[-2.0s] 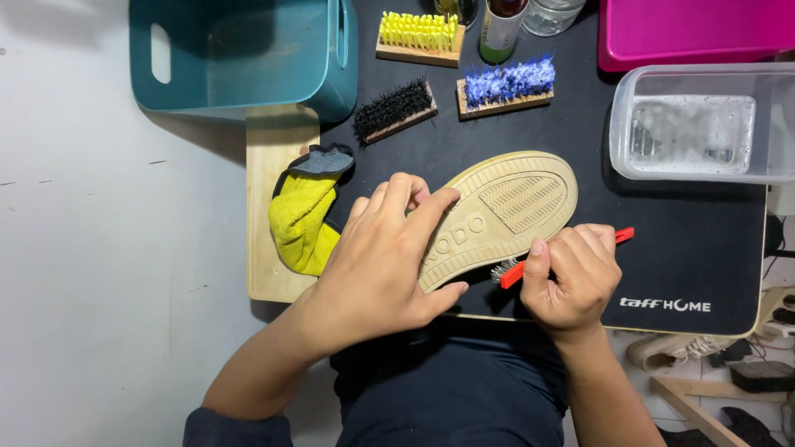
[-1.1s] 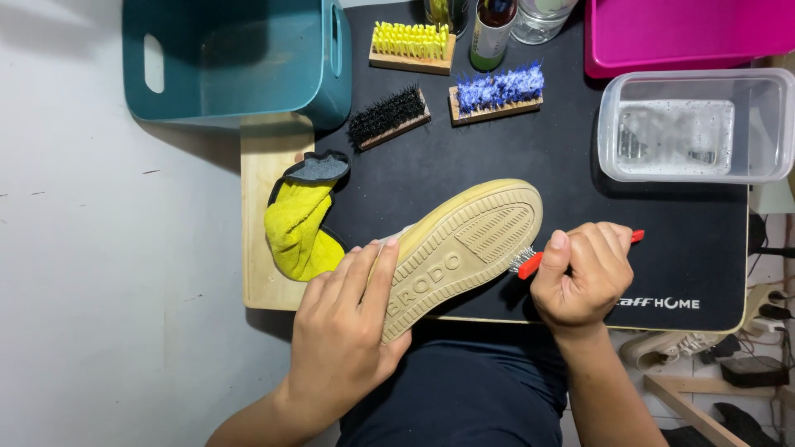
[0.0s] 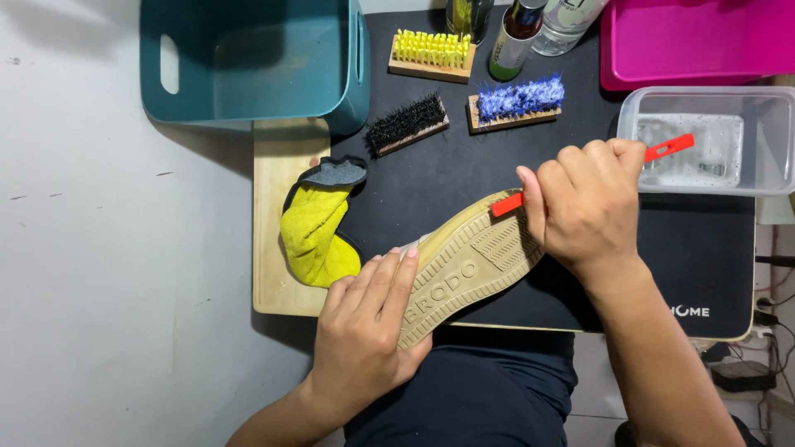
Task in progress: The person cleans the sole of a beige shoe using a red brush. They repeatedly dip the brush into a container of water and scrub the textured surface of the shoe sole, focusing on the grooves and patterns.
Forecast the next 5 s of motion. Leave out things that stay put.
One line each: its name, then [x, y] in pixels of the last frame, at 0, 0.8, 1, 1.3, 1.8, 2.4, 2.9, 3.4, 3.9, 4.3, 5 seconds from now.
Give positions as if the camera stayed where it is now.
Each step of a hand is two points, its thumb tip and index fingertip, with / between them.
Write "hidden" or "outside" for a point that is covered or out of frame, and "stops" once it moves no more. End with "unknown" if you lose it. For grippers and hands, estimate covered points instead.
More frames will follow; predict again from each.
red long-handled brush: [591, 175] [611, 178] [568, 185] [619, 180] [609, 195] [586, 200] [579, 201] [781, 198] [752, 167] [749, 161] [611, 218]
right hand: [513, 175]/[543, 200] [533, 172]/[567, 203] [499, 184]/[531, 209] [540, 168]/[571, 202] [538, 177]/[565, 208] [522, 180]/[551, 212] [509, 186]/[538, 216] [755, 181]/[756, 158] [701, 160]/[695, 148] [708, 150]/[698, 136] [582, 214]/[552, 195]

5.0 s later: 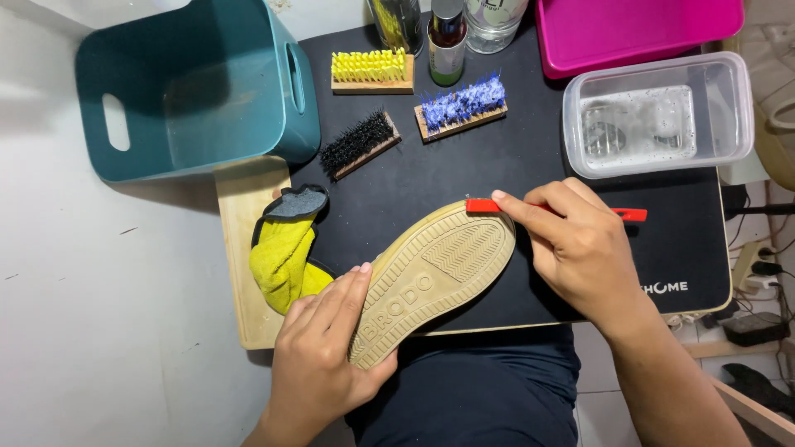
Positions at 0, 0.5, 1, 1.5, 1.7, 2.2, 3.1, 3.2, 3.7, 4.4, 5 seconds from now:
red long-handled brush: [556, 211] [538, 206] [547, 203] [537, 209] [583, 218] [584, 228] [575, 224] [580, 231] [581, 225] [559, 216] [617, 271]
right hand: [530, 209]/[495, 197] [519, 207]/[487, 196] [522, 209]/[490, 198] [517, 213]/[486, 201] [548, 212]/[527, 203] [549, 217]/[532, 207] [539, 218]/[523, 209] [545, 221]/[530, 214] [551, 215]/[529, 209] [523, 210]/[508, 202] [586, 251]/[582, 235]

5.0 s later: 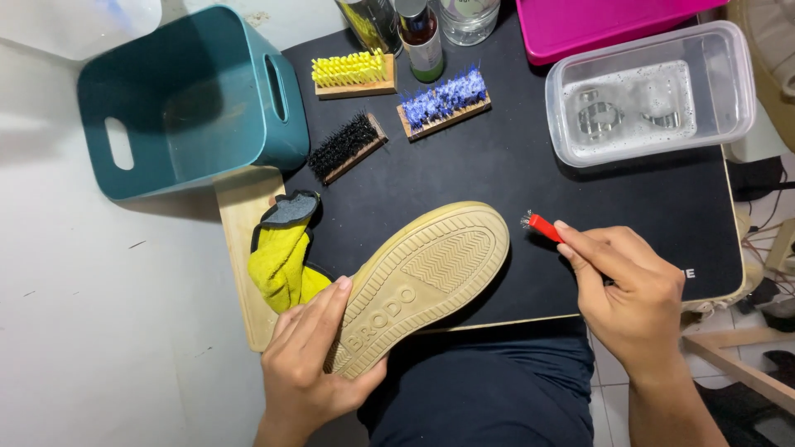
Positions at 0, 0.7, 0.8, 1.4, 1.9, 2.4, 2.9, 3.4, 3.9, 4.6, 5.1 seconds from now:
beige shoe: [405, 289] [398, 309] [397, 305] [409, 281] [415, 287] stops
red long-handled brush: [599, 261] [593, 272] [601, 270] [607, 271] [619, 237] [617, 231] [615, 234] [610, 227] [623, 264] [606, 250] [597, 254]
left hand: [382, 341]/[347, 285] [378, 352]/[336, 304] [377, 351]/[336, 298] [375, 347]/[360, 263] [375, 348]/[366, 267] stops
right hand: [568, 241]/[560, 226] [555, 254]/[553, 243] [561, 250]/[557, 237] [580, 267]/[548, 254] [601, 250]/[555, 247] [607, 246]/[556, 244] [596, 241]/[551, 235] [588, 231]/[545, 229] [593, 268]/[554, 263] [580, 263]/[541, 267] [576, 261]/[537, 273]

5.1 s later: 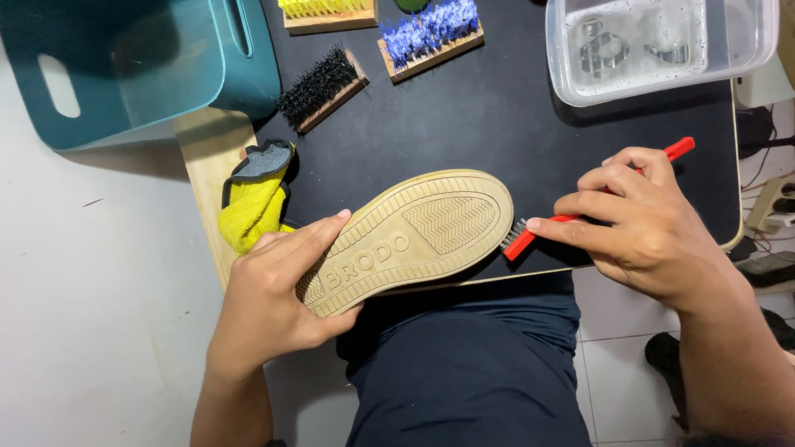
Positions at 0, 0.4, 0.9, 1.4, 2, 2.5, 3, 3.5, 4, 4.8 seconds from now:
red long-handled brush: [599, 199] [578, 202] [550, 216] [555, 237] [570, 230] [541, 230] [536, 238] [545, 240] [562, 227] [723, 129]
right hand: [575, 208]/[533, 222] [565, 213]/[516, 228] [545, 231]/[499, 240] [520, 253]/[490, 251] [529, 238]/[499, 245] [503, 247]/[476, 250] [501, 254]/[475, 255] [509, 258]/[482, 254] [538, 240]/[500, 239] [689, 116]/[672, 104]

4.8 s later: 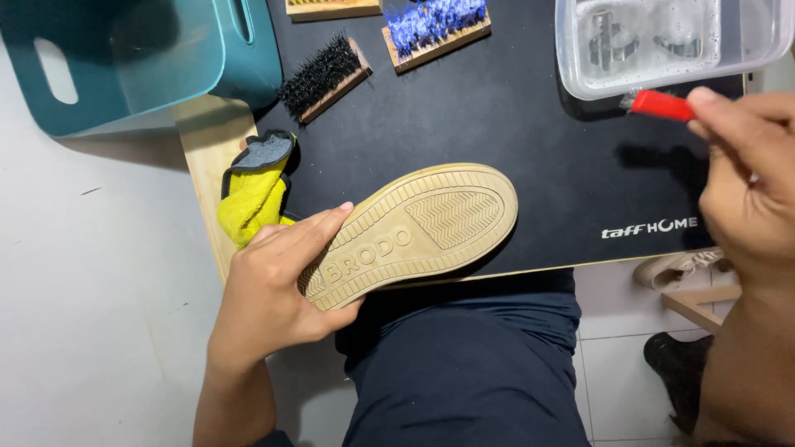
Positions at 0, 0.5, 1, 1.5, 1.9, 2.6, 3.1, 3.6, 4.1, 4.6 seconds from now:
beige shoe: [402, 236] [397, 238] [376, 239] [366, 223] [362, 222] [364, 215] [369, 213] [379, 212] [382, 210] [386, 210]
red long-handled brush: [739, 122] [689, 38] [687, 118] [450, 279] [425, 252] [435, 233] [445, 235] [473, 223] [501, 220] [509, 214]
left hand: [356, 293]/[349, 212] [356, 300]/[344, 216] [349, 311]/[293, 230] [355, 292]/[285, 246] [356, 286]/[288, 240] [355, 280]/[293, 237] [358, 279]/[295, 235] stops
right hand: [704, 108]/[687, 96] [666, 36]/[636, 29] [663, 126]/[647, 102] [434, 279]/[404, 280] [389, 272]/[376, 268] [402, 252]/[385, 248] [421, 248]/[394, 245] [447, 231]/[419, 229] [474, 230]/[448, 227] [496, 216]/[465, 215]

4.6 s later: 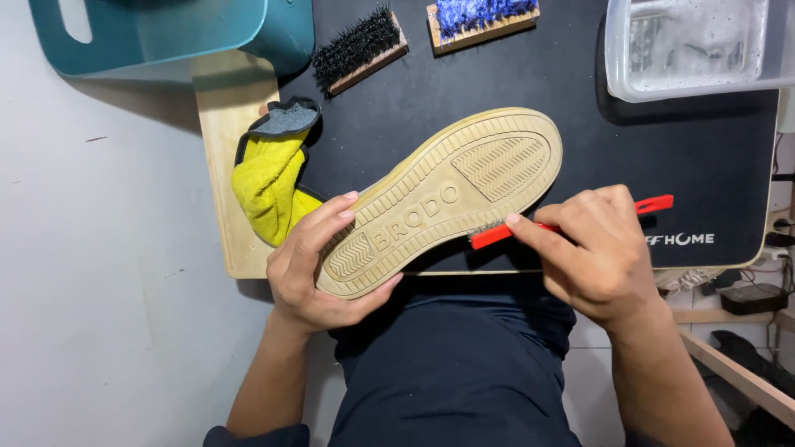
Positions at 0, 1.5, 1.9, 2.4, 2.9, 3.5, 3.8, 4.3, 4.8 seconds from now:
red long-handled brush: [571, 221] [625, 223] [603, 249] [602, 250] [596, 231] [609, 268] [589, 222] [593, 227] [614, 225]
left hand: [402, 269]/[345, 214] [404, 272]/[349, 218] [404, 273]/[351, 217] [404, 276]/[357, 226] [402, 273]/[353, 219] [400, 272]/[344, 213] [401, 276]/[348, 222] [400, 275]/[346, 218] [404, 281]/[352, 229]
right hand: [556, 222]/[521, 216] [600, 192]/[579, 178] [585, 210]/[569, 196] [587, 216]/[570, 196] [592, 201]/[566, 176] [586, 227]/[571, 204] [575, 192]/[556, 170] [572, 192]/[562, 168] [591, 191]/[574, 167]

